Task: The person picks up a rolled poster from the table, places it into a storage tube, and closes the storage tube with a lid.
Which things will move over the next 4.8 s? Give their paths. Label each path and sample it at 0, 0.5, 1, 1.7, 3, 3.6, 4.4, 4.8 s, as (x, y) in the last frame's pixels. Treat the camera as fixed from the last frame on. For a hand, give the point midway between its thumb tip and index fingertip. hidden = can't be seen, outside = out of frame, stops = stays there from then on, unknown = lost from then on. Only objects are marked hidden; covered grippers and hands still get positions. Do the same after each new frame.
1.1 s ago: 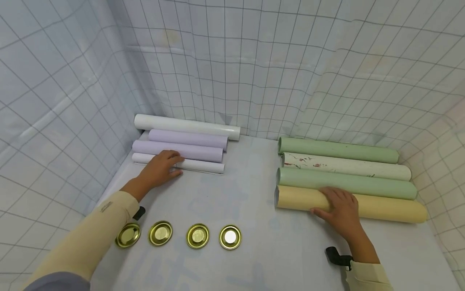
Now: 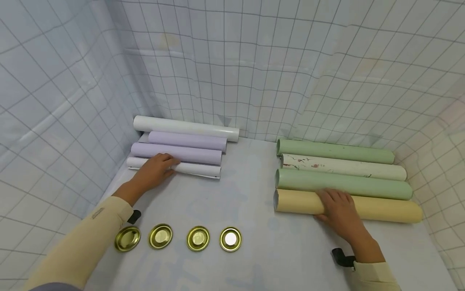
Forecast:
thin white rolled poster: (174, 167) (167, 168) (174, 173) (198, 180) (221, 189) (230, 198) (228, 203) (232, 203)
yellow storage tube: (348, 206) (349, 209) (348, 213) (340, 215) (328, 215) (326, 216) stops
left hand: (170, 168) (165, 170) (169, 176) (193, 184) (229, 197) (232, 203) (184, 200) (188, 199)
right hand: (308, 205) (311, 206) (310, 208) (302, 212) (292, 212) stops

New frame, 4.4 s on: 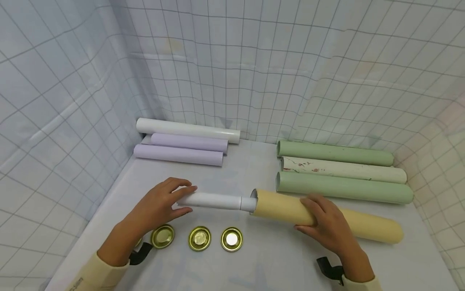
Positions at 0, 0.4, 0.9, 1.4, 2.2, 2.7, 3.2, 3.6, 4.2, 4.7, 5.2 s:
thin white rolled poster: (230, 202) (234, 202) (238, 202) (241, 202) (239, 205) (247, 205) (247, 203) (253, 197) hidden hidden hidden
left hand: (186, 199) (190, 198) (203, 199) (221, 205) (214, 205) (233, 213) (224, 213) (208, 220) (201, 240) (200, 245) (203, 238)

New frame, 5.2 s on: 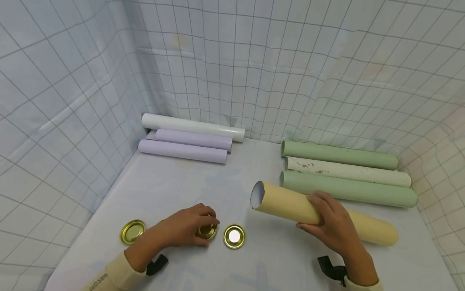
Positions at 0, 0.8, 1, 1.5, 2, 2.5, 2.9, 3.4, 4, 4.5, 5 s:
yellow storage tube: (325, 213) (321, 217) (320, 217) (318, 218) (319, 217) (337, 217) (351, 214) (350, 210) stops
gold metal lid: (207, 230) (230, 207) (235, 204) (244, 204) (246, 204) (263, 206) (278, 205) (277, 201) stops
left hand: (207, 235) (228, 210) (233, 206) (242, 206) (245, 206) (230, 196) (200, 173) (177, 158) (179, 153) (180, 154) (180, 158)
right hand: (294, 212) (288, 215) (287, 216) (284, 217) (285, 216) (299, 216) (311, 213) (317, 190) (313, 182) stops

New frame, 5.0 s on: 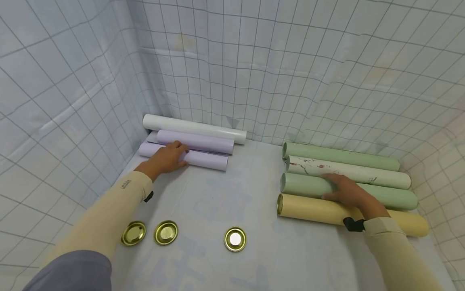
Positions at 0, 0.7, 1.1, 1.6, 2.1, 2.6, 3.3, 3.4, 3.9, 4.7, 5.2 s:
lavender rolled poster: (183, 156) (182, 160) (183, 161) (184, 162) (191, 164) (201, 169) (213, 178) (215, 179) (231, 182) (242, 190) (243, 192)
light green storage tube: (349, 192) (349, 190) (360, 187) (375, 206) (353, 211) (339, 210) (336, 212) stops
left hand: (181, 158) (178, 159) (178, 161) (177, 162) (186, 165) (194, 171) (209, 182) (212, 183) (233, 190) (237, 194) (198, 185)
right hand: (313, 185) (311, 184) (318, 181) (330, 195) (319, 204) (305, 205) (301, 208) (300, 209) stops

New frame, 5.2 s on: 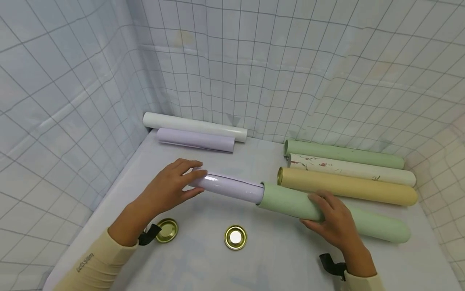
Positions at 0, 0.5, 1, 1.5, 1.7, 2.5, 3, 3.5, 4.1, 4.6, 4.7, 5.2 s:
lavender rolled poster: (240, 190) (249, 194) (248, 199) (251, 199) (252, 198) hidden hidden hidden hidden hidden hidden hidden
light green storage tube: (334, 213) (332, 213) (327, 213) (324, 213) (324, 213) (328, 209) (328, 209) (328, 209) (328, 209) (325, 212) stops
gold metal lid: (235, 237) (235, 237) (235, 237) (235, 237) (235, 237) (235, 237) (237, 239) (237, 240) (237, 222) (238, 200) (240, 200) (248, 201)
left hand: (197, 183) (212, 190) (233, 201) (241, 205) (236, 204) (233, 226) (237, 242) (235, 247) (238, 226) (235, 203) (238, 203) (245, 203)

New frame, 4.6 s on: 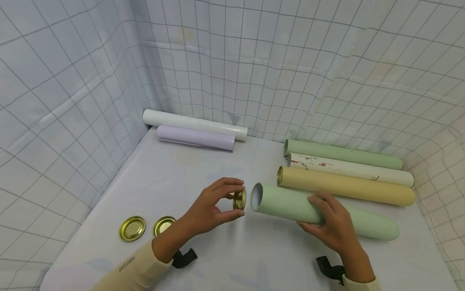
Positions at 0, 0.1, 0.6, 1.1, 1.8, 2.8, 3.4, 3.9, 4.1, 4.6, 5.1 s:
light green storage tube: (325, 211) (324, 212) (325, 214) (325, 213) (326, 212) (348, 211) (355, 211) stops
gold metal lid: (239, 199) (242, 199) (250, 200) (251, 202) (254, 199) (276, 199) (282, 199) stops
left hand: (237, 202) (239, 201) (246, 202) (249, 204) (253, 202) (225, 187) (194, 159) (187, 146) (186, 143) (190, 142) (190, 143)
right hand: (296, 210) (295, 211) (293, 213) (292, 213) (292, 211) (309, 209) (326, 194) (326, 165) (323, 165) (321, 165) (318, 167)

